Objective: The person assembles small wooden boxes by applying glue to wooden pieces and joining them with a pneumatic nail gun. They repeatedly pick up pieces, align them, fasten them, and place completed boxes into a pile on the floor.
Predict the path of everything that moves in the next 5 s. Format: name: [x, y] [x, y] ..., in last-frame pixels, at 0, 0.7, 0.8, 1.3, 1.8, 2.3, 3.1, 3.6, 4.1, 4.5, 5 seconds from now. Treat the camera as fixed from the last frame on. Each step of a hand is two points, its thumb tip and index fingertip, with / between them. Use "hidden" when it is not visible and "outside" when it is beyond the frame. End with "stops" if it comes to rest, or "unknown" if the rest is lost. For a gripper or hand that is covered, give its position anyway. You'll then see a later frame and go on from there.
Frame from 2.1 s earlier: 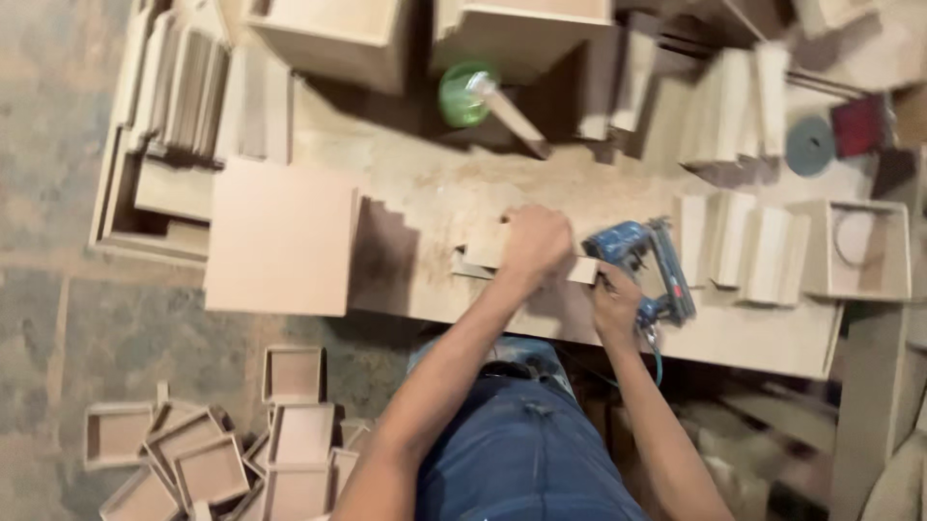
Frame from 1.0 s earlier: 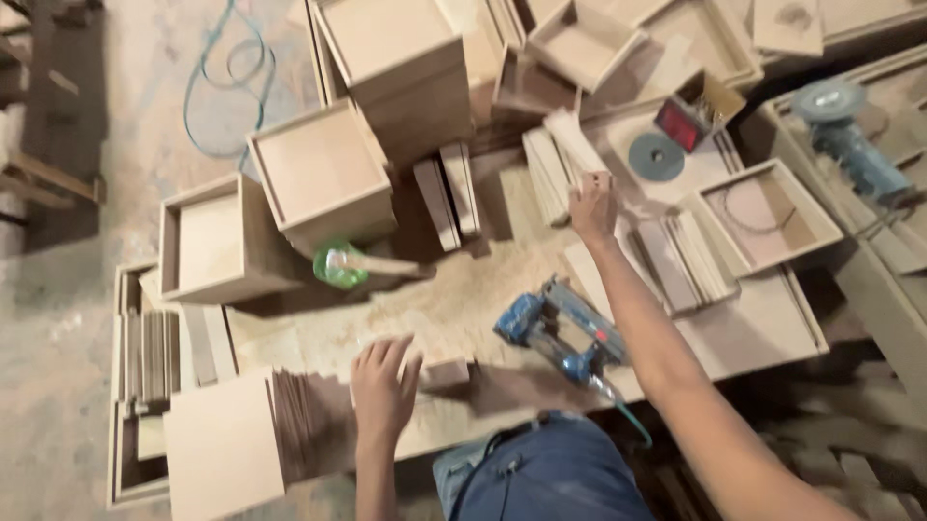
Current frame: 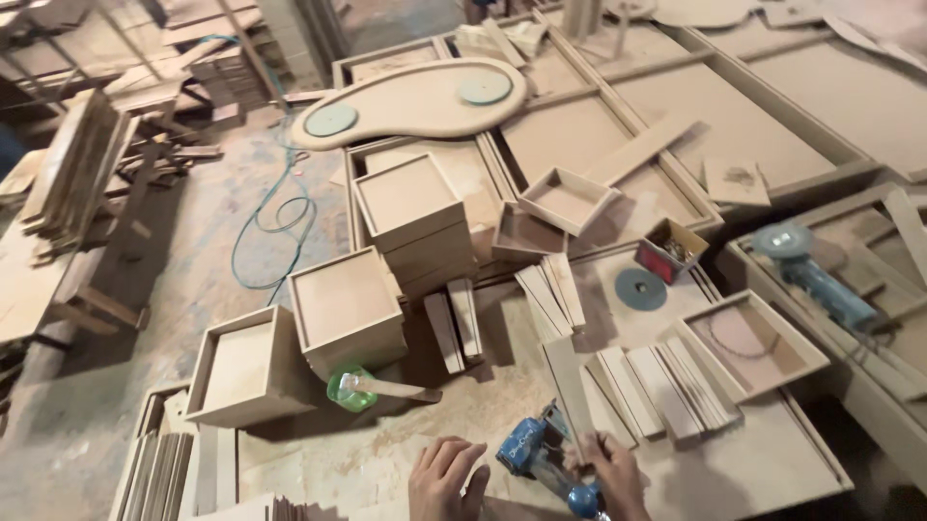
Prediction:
grooved wooden strip: [571, 392] [474, 438] [461, 446] outside outside outside outside outside outside outside outside
grooved wooden strip: [463, 318] [463, 318] [463, 318] [465, 314] [472, 323] [540, 464] [547, 497] [616, 496] [622, 503] [628, 504] [612, 505]
left hand: [484, 468]/[479, 451] [438, 471]/[430, 420] [437, 497]/[421, 457] outside outside outside outside outside outside outside outside
right hand: [586, 438]/[577, 443] [521, 434]/[508, 415] [497, 435]/[485, 416] [457, 344]/[482, 340] [491, 343]/[492, 357] [588, 485]/[580, 485] [554, 505]/[559, 459] outside/[590, 496] outside/[582, 509] outside/[586, 503] outside/[553, 499]

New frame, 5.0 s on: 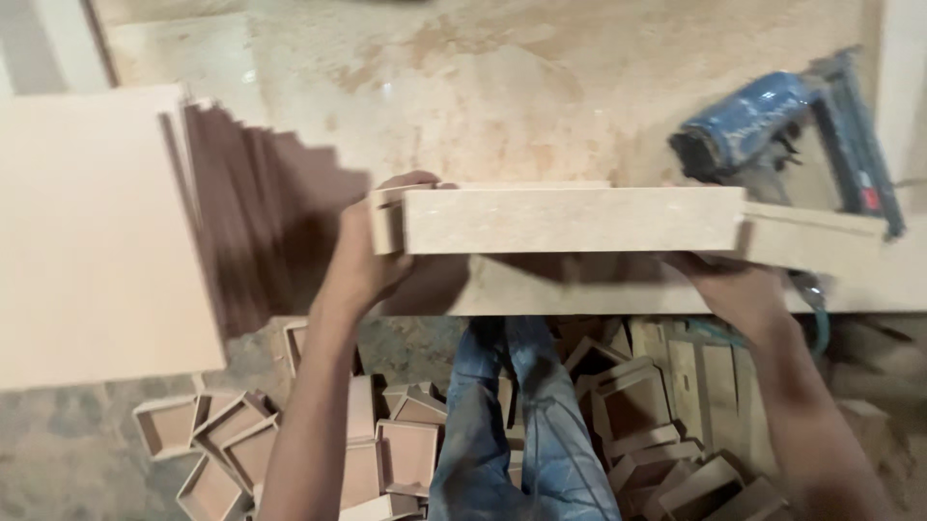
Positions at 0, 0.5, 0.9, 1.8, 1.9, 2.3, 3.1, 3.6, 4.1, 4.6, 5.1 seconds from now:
shallow wooden box: [572, 219] [584, 217] [589, 216] [573, 212] [573, 212] [565, 208] [559, 203] [566, 209] [579, 217] [643, 129] hidden
grooved wooden strip: [390, 219] [367, 222] [365, 224] [384, 222] [386, 223] [398, 228] [407, 239] [409, 232] [395, 220] [399, 226] [414, 235]
grooved wooden strip: [808, 239] [756, 209] [745, 210] [734, 218] [736, 219] [750, 219] [767, 228] [738, 216] [723, 215] [715, 221] [716, 221]
left hand: [427, 233]/[435, 182] [430, 221]/[434, 181] [429, 223]/[444, 186] [431, 243]/[440, 187] [432, 244]/[443, 186] [439, 235]/[439, 181] [436, 245]/[441, 180] [422, 207]/[439, 176] [414, 241]/[424, 182] [393, 142]/[487, 139] [431, 154]/[498, 153]
right hand: [654, 250]/[679, 200] [632, 246]/[662, 180] [632, 240]/[651, 180] [627, 230]/[617, 188] [623, 228]/[616, 187] [629, 246]/[623, 181] [664, 201]/[631, 183] [649, 234]/[623, 187] [652, 235]/[638, 177] [723, 115]/[611, 120] [668, 128]/[570, 156]

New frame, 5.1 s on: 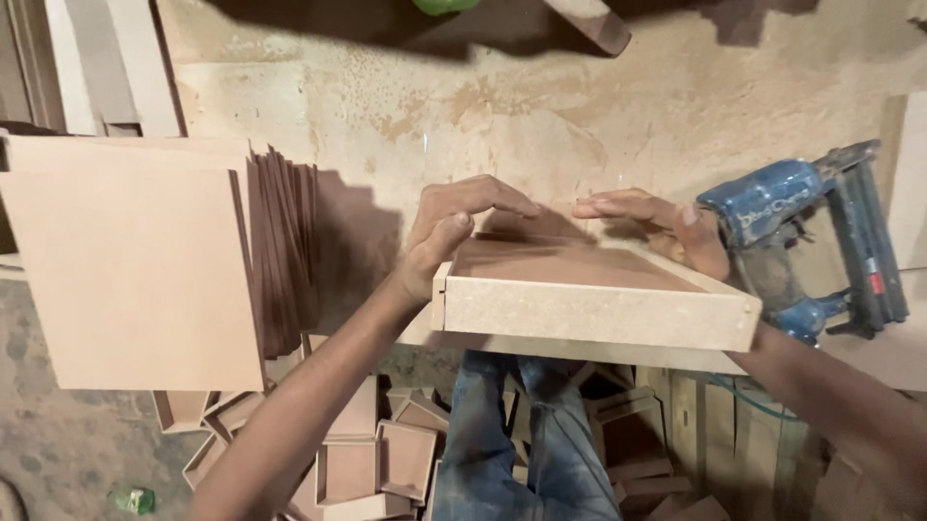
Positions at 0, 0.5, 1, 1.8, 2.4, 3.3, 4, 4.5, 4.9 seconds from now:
blue pneumatic nail gun: [800, 243] [800, 243] [800, 243] [800, 243] [800, 243] [804, 224] [806, 400] [751, 408] [757, 424]
shallow wooden box: [591, 297] [528, 284] [522, 255] [534, 198] [579, 242] [578, 254] [580, 237] [580, 240] [584, 246]
grooved wooden strip: [443, 285] [408, 269] hidden hidden hidden hidden hidden hidden hidden
grooved wooden strip: [724, 300] [658, 290] [552, 264] [536, 194] [582, 226] [586, 245] [593, 230] [594, 230] [600, 237]
left hand: [467, 222]/[526, 211] [435, 287]/[435, 273] [462, 262]/[464, 248] [498, 245]/[504, 240] [556, 352]/[564, 346] [537, 370]/[560, 369] [511, 348]/[560, 336] [522, 351]/[572, 342] [535, 355]/[576, 348]
right hand: [687, 210]/[594, 216] [643, 305]/[645, 248] [605, 355]/[626, 304] [562, 276]/[598, 245] [626, 341]/[629, 306] [735, 261]/[855, 183] [830, 497]/[818, 445] [787, 503]/[779, 428] [788, 514]/[774, 423]

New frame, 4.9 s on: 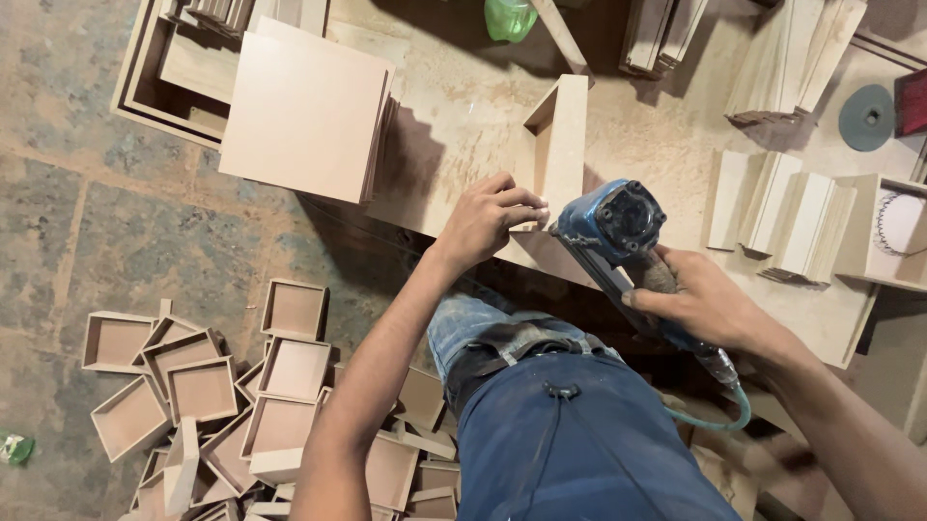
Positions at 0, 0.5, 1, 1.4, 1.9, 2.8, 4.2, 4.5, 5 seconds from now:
blue pneumatic nail gun: [626, 260] [635, 261] [644, 264] [644, 263] [660, 257] [697, 230] stops
shallow wooden box: [559, 156] [559, 156] [558, 155] [559, 155] [557, 155] [564, 157] [529, 166] stops
grooved wooden strip: [568, 152] [567, 153] [566, 153] [566, 152] [565, 152] [569, 145] [534, 161] stops
left hand: [520, 223]/[545, 213] [517, 222]/[544, 217] [513, 223]/[542, 218] [510, 224]/[541, 217] [507, 229]/[536, 215] [522, 178]/[544, 124] [567, 237]/[567, 230] stops
right hand: [634, 297]/[634, 270] [643, 298]/[647, 282] [651, 301]/[656, 285] [647, 300]/[655, 283] [652, 292]/[661, 268] [636, 133]/[627, 104] [588, 230]/[583, 214] stops

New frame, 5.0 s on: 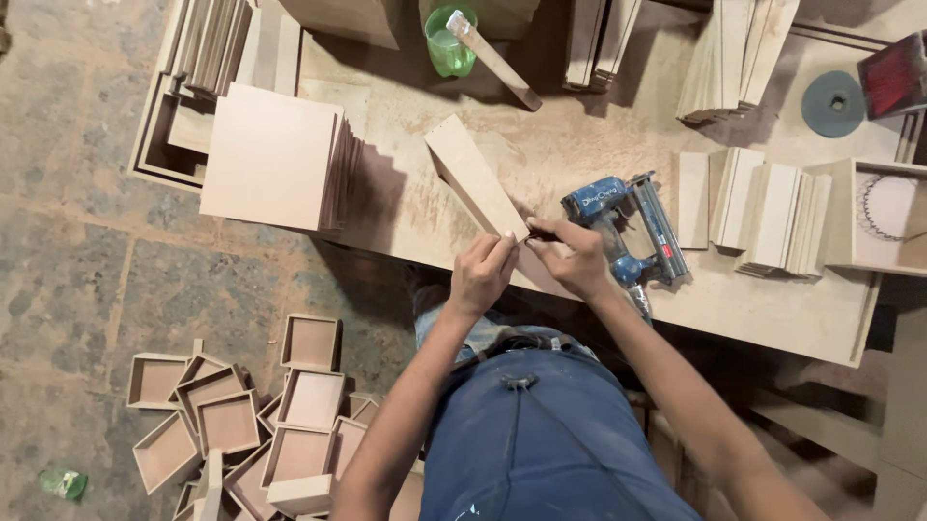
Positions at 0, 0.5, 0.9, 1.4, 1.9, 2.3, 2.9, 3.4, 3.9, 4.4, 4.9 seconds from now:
blue pneumatic nail gun: [626, 227] [626, 227] [626, 227] [627, 226] [631, 247] [596, 291] [598, 292] [600, 288] [610, 286] [616, 232] [610, 223]
left hand: [515, 247]/[513, 237] [508, 247]/[512, 236] [488, 244]/[508, 234] [491, 241]/[506, 236] [495, 240]/[513, 226] [505, 243]/[515, 234] [509, 242]/[516, 234] [511, 240]/[517, 233] [507, 239]/[515, 233] [515, 222]/[474, 213] [478, 218]/[456, 216]
right hand: [533, 242]/[534, 222] [529, 244]/[532, 228] [511, 251]/[531, 231] [580, 245]/[615, 199] [621, 251]/[626, 258] [592, 317]/[598, 323] [595, 319]/[601, 316] [597, 317]/[609, 313] [607, 314]/[618, 312] [582, 239]/[615, 204] [512, 269]/[511, 250]

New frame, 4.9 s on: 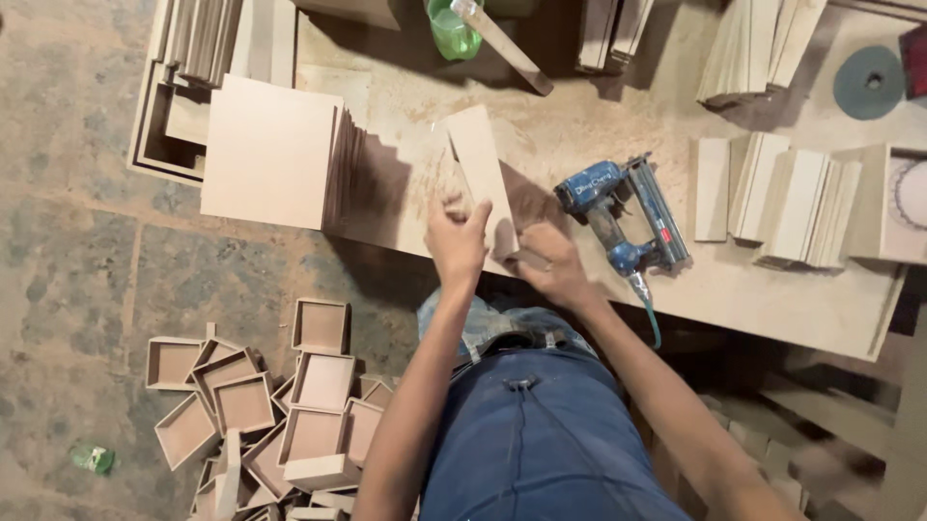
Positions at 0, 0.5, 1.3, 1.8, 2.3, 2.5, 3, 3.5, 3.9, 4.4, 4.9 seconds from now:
blue pneumatic nail gun: [623, 213] [623, 213] [623, 213] [623, 213] [623, 213] [623, 213] [623, 213] [623, 213] [623, 213] [628, 212] [633, 240]
shallow wooden box: [478, 181] [458, 187] [475, 205] [503, 174] [501, 182] [501, 181] [499, 180] [494, 180] [492, 178] [496, 178] [508, 183]
grooved wooden strip: [481, 174] [447, 185] hidden hidden hidden hidden hidden hidden hidden hidden hidden
left hand: [485, 210]/[463, 208] [459, 234]/[431, 219] [422, 236]/[428, 228] [487, 198]/[477, 204] [515, 267]/[515, 249] [511, 261]/[515, 250] [506, 263]/[511, 254] [498, 256]/[503, 250] [493, 241]/[493, 244] [493, 236]/[505, 229] [495, 232]/[521, 226]
right hand: [521, 263]/[520, 243] [476, 271]/[475, 262] [533, 247]/[526, 222] [497, 221]/[520, 203] [541, 262]/[538, 242] [542, 257]/[535, 244] [531, 265]/[530, 253] [525, 266]/[518, 259] [578, 220]/[581, 190] [585, 218]/[630, 174] [619, 242]/[635, 230]

